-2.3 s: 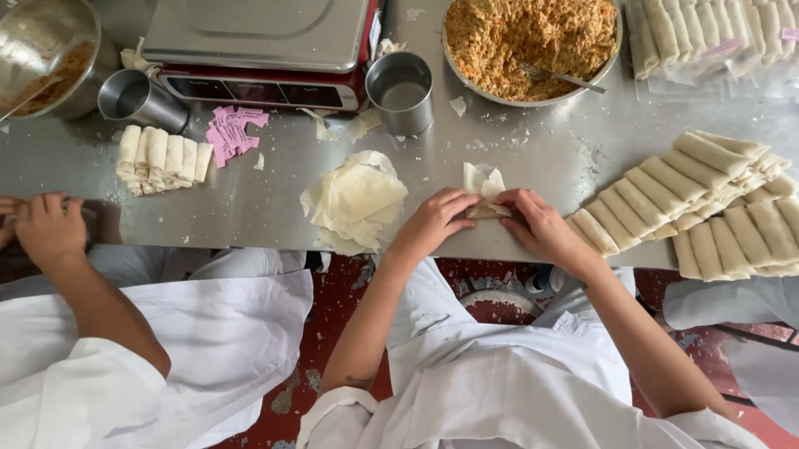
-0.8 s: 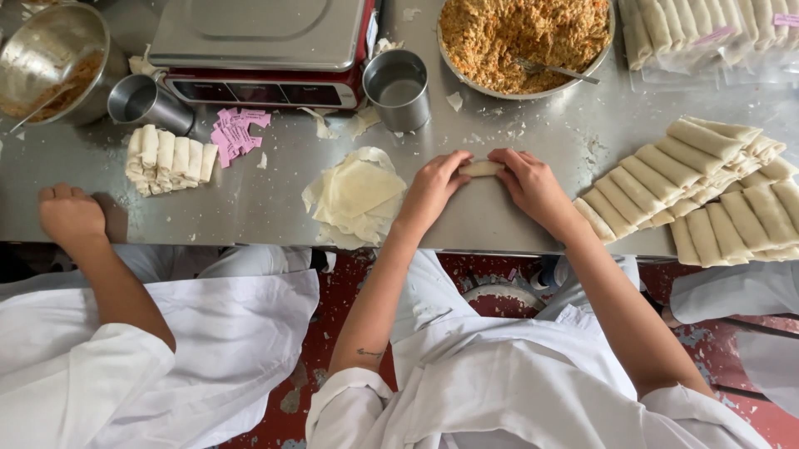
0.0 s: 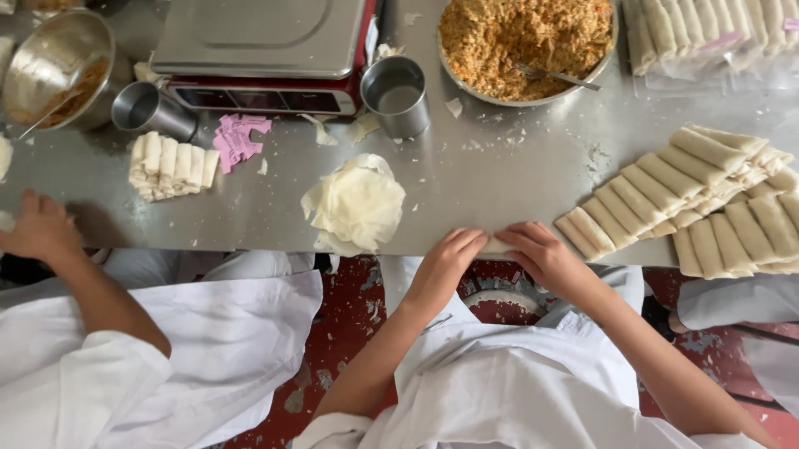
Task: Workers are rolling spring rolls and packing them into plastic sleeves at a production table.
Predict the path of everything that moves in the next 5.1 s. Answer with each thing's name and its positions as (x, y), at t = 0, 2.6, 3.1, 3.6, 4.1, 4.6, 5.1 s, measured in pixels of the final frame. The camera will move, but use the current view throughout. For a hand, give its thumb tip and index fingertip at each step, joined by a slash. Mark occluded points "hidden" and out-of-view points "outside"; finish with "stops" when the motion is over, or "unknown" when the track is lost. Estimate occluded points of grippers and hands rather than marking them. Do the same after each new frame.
clear plastic sleeve: hidden hidden hidden (631, 250) (519, 248) (537, 235) (559, 223)
left hand: (478, 251)/(487, 240) (477, 255)/(476, 232) (479, 252)/(480, 232) (655, 309)/(667, 269) (470, 258)/(469, 224) (475, 213)/(482, 247) (511, 202)/(506, 201)

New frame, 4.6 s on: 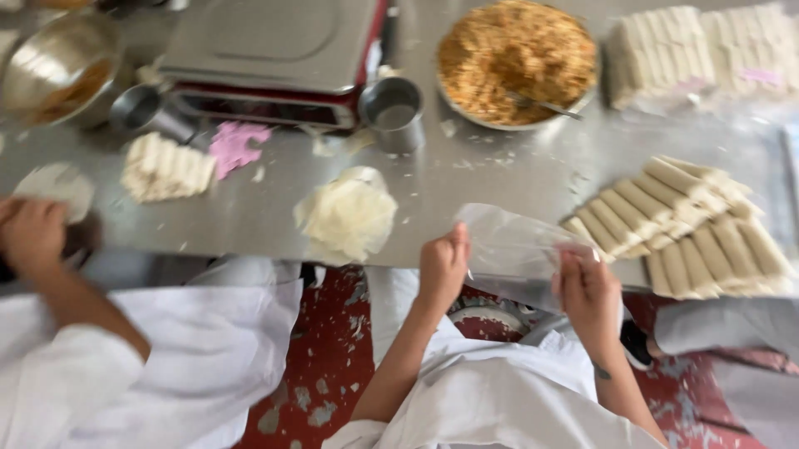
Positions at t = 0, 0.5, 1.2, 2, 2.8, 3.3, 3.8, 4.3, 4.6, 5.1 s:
clear plastic sleeve: (518, 249) (537, 240) (493, 229) (468, 211) stops
bunch of spring rolls: hidden hidden hidden (504, 230) (496, 243) (488, 232) (485, 228) (502, 224) (501, 227) (506, 233)
left hand: (462, 228)/(467, 261) (495, 218)/(491, 218) (505, 200)/(505, 181) (508, 224)/(526, 225) (491, 229)/(502, 220) (497, 222)/(494, 206) (493, 222)/(487, 206) (505, 218)/(499, 202) (510, 222)/(506, 208) (511, 226)/(511, 216)
right hand: (567, 255)/(552, 264) (566, 260)/(569, 259) (742, 228)/(756, 229) (590, 240)/(590, 235) (562, 197)/(568, 176) (694, 157)/(696, 154) (509, 222)/(515, 185) (516, 227)/(517, 180) (531, 242)/(510, 185) (671, 162)/(686, 153)

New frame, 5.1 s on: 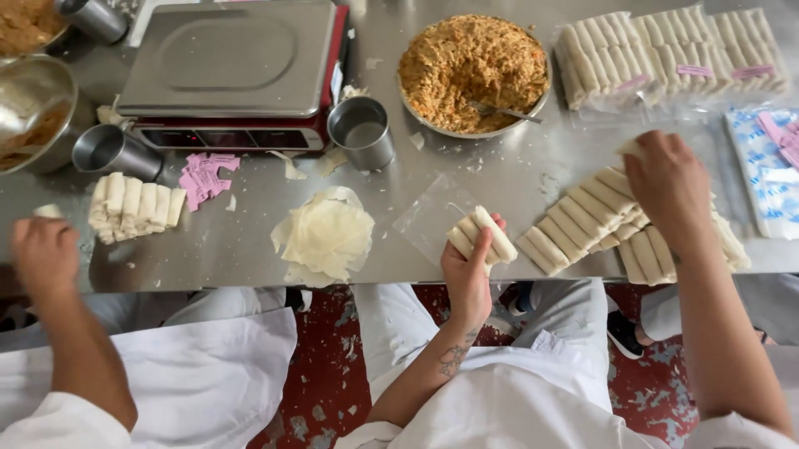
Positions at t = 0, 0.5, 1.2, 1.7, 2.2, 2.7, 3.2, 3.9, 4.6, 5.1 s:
bunch of spring rolls: (482, 238) (481, 238) (487, 224) (483, 231) (482, 233) (484, 226) (487, 249) (478, 255) (472, 244) (483, 237)
left hand: (485, 231)/(484, 221) (487, 229)/(486, 218) (497, 228)/(487, 213) (500, 234)/(489, 218) (486, 231)/(482, 215) (499, 226)/(472, 203) (502, 256)/(482, 239) (497, 262)/(475, 243) (484, 248)/(466, 234) (492, 241)/(476, 227)
right hand: (629, 156)/(642, 147) (573, 180)/(563, 201) (508, 226)/(506, 183) (531, 236)/(502, 185) (621, 166)/(632, 147) (509, 222)/(505, 180) (565, 189)/(558, 149) (615, 191)/(619, 180) (529, 224)/(536, 171) (514, 231)/(507, 186)

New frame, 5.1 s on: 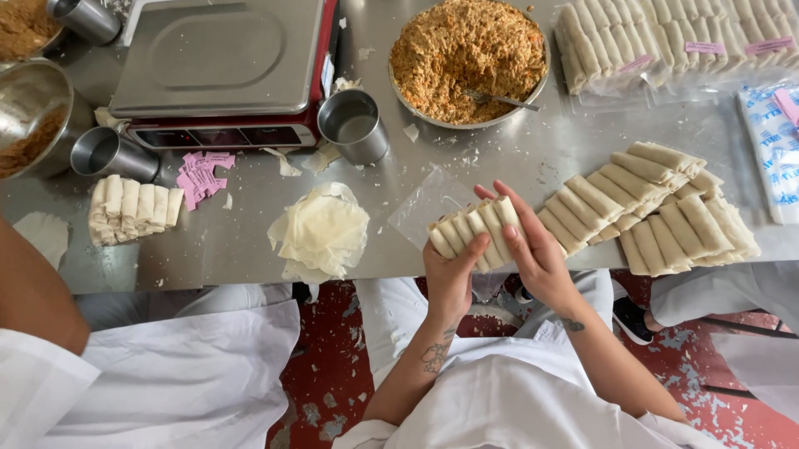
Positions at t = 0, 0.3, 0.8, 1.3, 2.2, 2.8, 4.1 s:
clear plastic sleeve: (432, 215) (432, 215) (432, 215) (454, 228) (467, 219) (465, 225) (474, 241)
bunch of spring rolls: (476, 232) (474, 231) (451, 233) (550, 230) (514, 296) (509, 290) hidden
left hand: (486, 235)/(470, 220) (479, 228)/(469, 216) (442, 233)/(426, 187) (511, 292)/(492, 259) (489, 276)/(497, 260) (513, 278)/(510, 270) (549, 287)/(564, 282)
right hand: (505, 225)/(498, 180) (500, 224)/(488, 179) (459, 279)/(492, 188) (577, 258)/(569, 222) (534, 316)/(530, 258) (519, 316)/(532, 259) unknown

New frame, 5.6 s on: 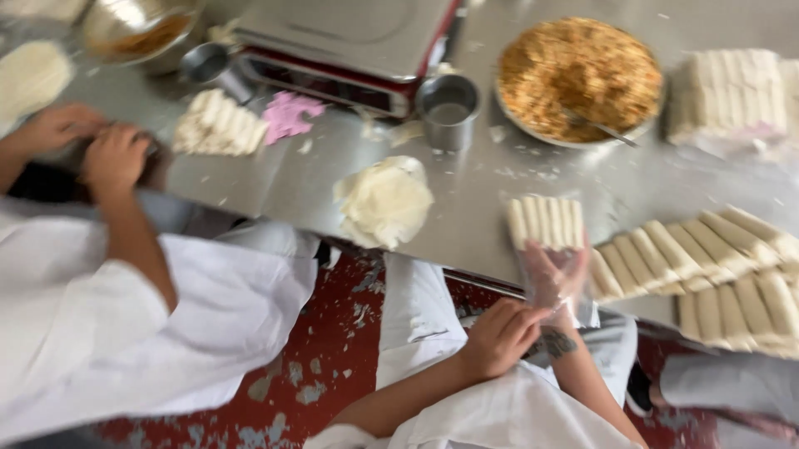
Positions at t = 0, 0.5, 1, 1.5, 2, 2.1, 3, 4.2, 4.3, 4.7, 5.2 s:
clear plastic sleeve: (549, 253) (526, 259) (515, 244) stops
bunch of spring rolls: (546, 222) (525, 226) (513, 224) stops
bunch of spring rolls: hidden hidden hidden hidden hidden hidden (551, 238) (540, 250) (543, 254) (560, 252) (551, 259)
left hand: (547, 325)/(552, 311) (505, 236)/(513, 218) (566, 285)/(572, 266) (589, 288)/(588, 279) (596, 279)/(601, 272) (598, 281)/(604, 261) (560, 237)/(570, 235) (550, 245)/(548, 228) (557, 248)/(553, 231) (564, 253)/(561, 238) (558, 249)/(561, 237)
right hand: (562, 241)/(562, 226) (505, 266)/(534, 224) (513, 298)/(509, 283) (655, 246)/(651, 232) (669, 245)/(675, 226) (664, 248)/(677, 227) (599, 246)/(621, 230) (649, 261)/(662, 252) (641, 261)/(652, 253) (578, 263)/(586, 221) (726, 225)/(719, 216)

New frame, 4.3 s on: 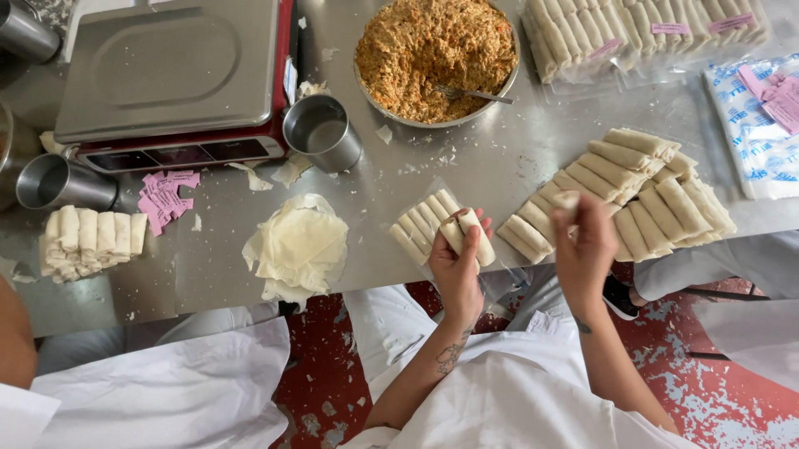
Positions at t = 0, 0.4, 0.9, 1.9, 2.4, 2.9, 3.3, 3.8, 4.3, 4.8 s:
left hand: (476, 226)/(469, 210) (485, 229)/(478, 214) (474, 230)/(477, 214) (493, 230)/(483, 212) (477, 230)/(470, 219) (489, 233)/(477, 222) (494, 229)/(470, 210) (493, 229)/(470, 210) (483, 240)/(460, 221) (481, 234)/(460, 214)
right hand: (555, 208)/(561, 196) (494, 239)/(487, 195) (619, 140)/(612, 133) (550, 174)/(543, 147) (605, 161)/(625, 137) (594, 160)/(608, 146) (501, 214)/(510, 188) (505, 223)/(500, 178) (577, 166)/(578, 151) (515, 213)/(516, 187)

